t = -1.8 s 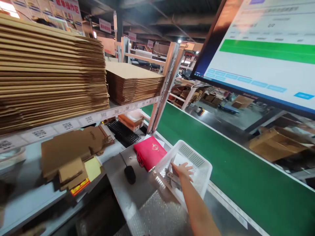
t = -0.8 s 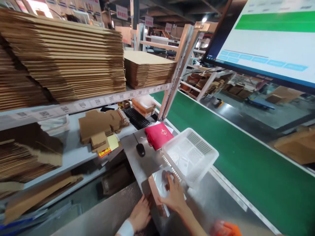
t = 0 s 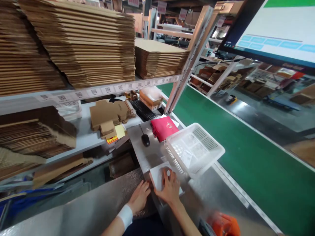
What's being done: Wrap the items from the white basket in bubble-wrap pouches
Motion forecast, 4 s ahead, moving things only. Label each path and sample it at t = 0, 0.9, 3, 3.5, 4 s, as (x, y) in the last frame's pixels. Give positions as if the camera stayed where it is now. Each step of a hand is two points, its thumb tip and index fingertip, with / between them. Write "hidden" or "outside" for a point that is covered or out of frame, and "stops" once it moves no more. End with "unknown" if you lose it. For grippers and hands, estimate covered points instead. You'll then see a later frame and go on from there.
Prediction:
clear bubble wrap sheet: (143, 195) (148, 191) (165, 177) (168, 180) (166, 177)
left hand: (147, 199)/(151, 192) (146, 192)/(150, 187) unknown
right hand: (158, 190)/(164, 171) (178, 175)/(180, 173) (179, 185)/(179, 178) (165, 202)/(163, 187) (169, 197)/(174, 175)

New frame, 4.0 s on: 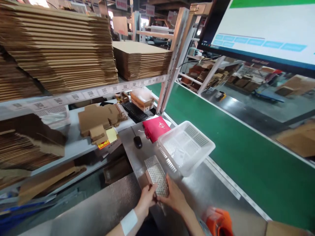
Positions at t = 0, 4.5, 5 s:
small white and pink product box: (157, 176) (156, 172) (150, 180)
clear bubble wrap sheet: (157, 177) (157, 174) (151, 182)

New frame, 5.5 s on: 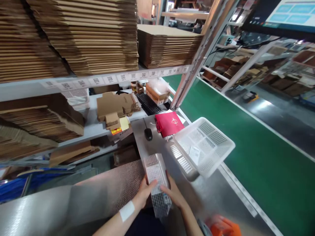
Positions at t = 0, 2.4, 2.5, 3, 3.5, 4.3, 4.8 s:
small white and pink product box: (157, 179) (166, 168) (167, 171) (169, 170) (169, 170) (170, 171) (167, 172)
clear bubble wrap sheet: (158, 184) (167, 172) (169, 174) (171, 172) (171, 173) (171, 173) (168, 174)
left hand: (158, 179)/(157, 174) (160, 172)/(159, 165) (155, 174)/(157, 167) (156, 184)/(154, 170) (155, 185)/(154, 169) (159, 195)/(154, 170) (158, 187)/(153, 169)
right hand: (161, 186)/(165, 171) (165, 172)/(175, 162) (160, 174)/(167, 162) (162, 169)/(166, 159) (161, 169)/(166, 159) (166, 184)/(165, 169) (171, 180)/(177, 167)

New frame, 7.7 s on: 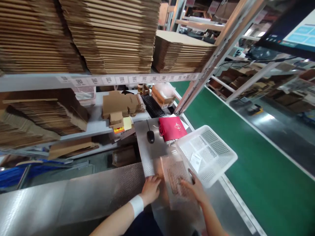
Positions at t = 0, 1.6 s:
small white and pink product box: (176, 178) (169, 178)
clear bubble wrap sheet: (177, 182) (170, 180)
left hand: (158, 190)/(161, 178) (158, 175)/(159, 173)
right hand: (182, 178)/(187, 169) (170, 189)/(180, 174)

